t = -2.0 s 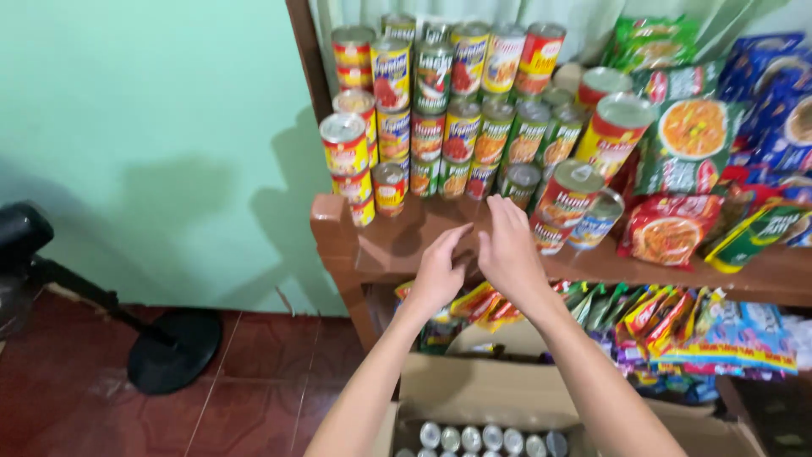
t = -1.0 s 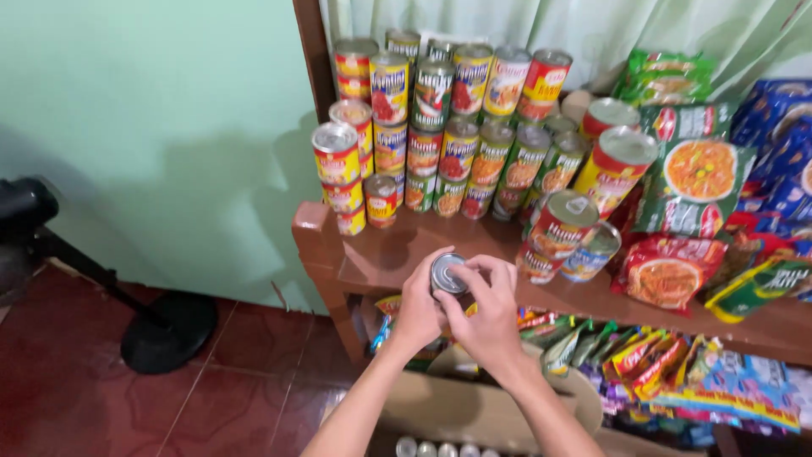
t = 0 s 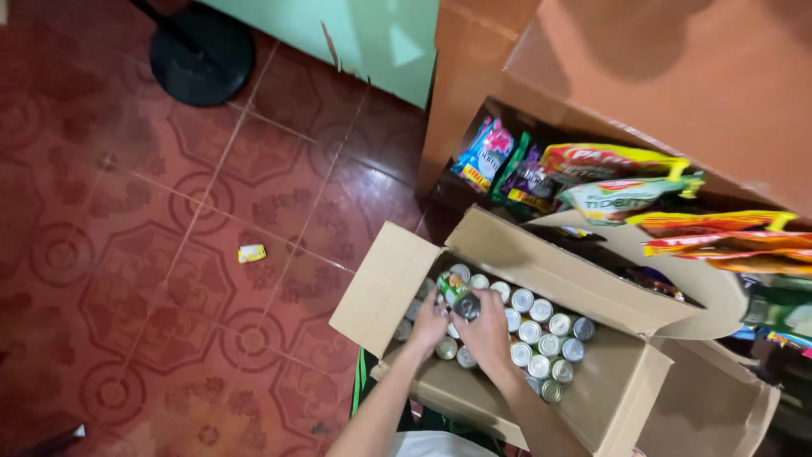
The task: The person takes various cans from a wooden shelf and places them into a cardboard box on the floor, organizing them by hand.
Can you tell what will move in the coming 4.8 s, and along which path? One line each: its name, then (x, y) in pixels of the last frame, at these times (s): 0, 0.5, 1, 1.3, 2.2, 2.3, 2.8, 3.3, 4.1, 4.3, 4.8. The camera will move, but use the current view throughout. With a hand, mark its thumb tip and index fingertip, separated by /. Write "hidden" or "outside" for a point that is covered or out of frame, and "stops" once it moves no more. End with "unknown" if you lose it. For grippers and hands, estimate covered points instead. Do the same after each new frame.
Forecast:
green-label can with dark lid: (459, 297) (438, 270) (435, 266) (433, 264) (444, 304) stops
left hand: (450, 318)/(439, 286) (439, 302)/(428, 272) (429, 313)/(431, 274) (428, 318)/(430, 281) (472, 328)/(496, 306) (520, 331)/(552, 318) (712, 295)/(811, 287) outside (788, 109)/outside (805, 160)/outside (674, 398)/(716, 302)
right hand: (455, 315)/(472, 291) (434, 282)/(443, 257) (438, 276)/(437, 259) (453, 282)/(436, 256) (526, 350)/(536, 320) (549, 346)/(561, 314) (741, 298)/(794, 246) outside outside outside (695, 405)/outside

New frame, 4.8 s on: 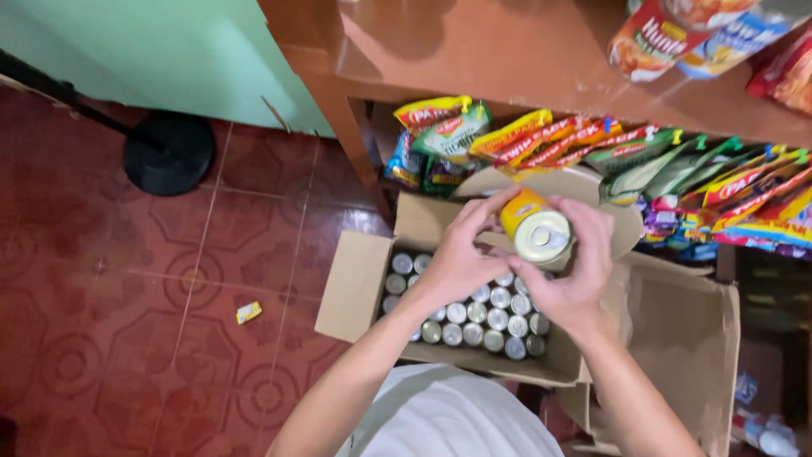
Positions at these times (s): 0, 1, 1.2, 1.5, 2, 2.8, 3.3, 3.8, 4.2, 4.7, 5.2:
yellow Argentina can: (535, 226) (406, 339) (404, 338) (403, 343) (404, 346) (383, 355) stops
green Fresca can: outside outside outside outside outside outside outside outside outside (498, 76) (475, 221)
left hand: (519, 261)/(515, 189) (379, 346)/(377, 306) (387, 351)/(373, 307) (387, 356)/(374, 310) (386, 358)/(398, 322) (438, 268)/(444, 238) (485, 121)/(489, 98) (463, 96)/(476, 45) (468, 96)/(473, 45) (477, 105)/(480, 31) (465, 232)/(455, 172)
right hand: (509, 252)/(562, 203) (412, 361)/(404, 323) (410, 357)/(401, 323) (419, 351)/(404, 326) (411, 361)/(410, 325) (448, 270)/(442, 245) (489, 169)/(492, 125) (494, 83)/outside (486, 68)/outside (478, 98)/(513, 75) (482, 236)/(506, 183)

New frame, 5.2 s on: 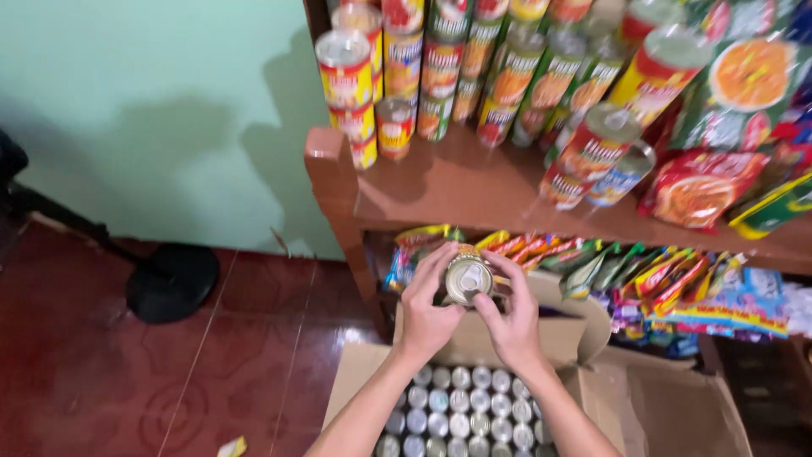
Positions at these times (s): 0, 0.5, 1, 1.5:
green Fresca can: (468, 278) (414, 364) (399, 393) (396, 398)
left hand: (461, 294)/(451, 247) (427, 394)/(420, 343) (394, 418)/(404, 389) (387, 410)/(400, 385)
right hand: (475, 296)/(489, 256) (431, 375)/(434, 354) (404, 407)/(401, 386) (411, 404)/(412, 395)

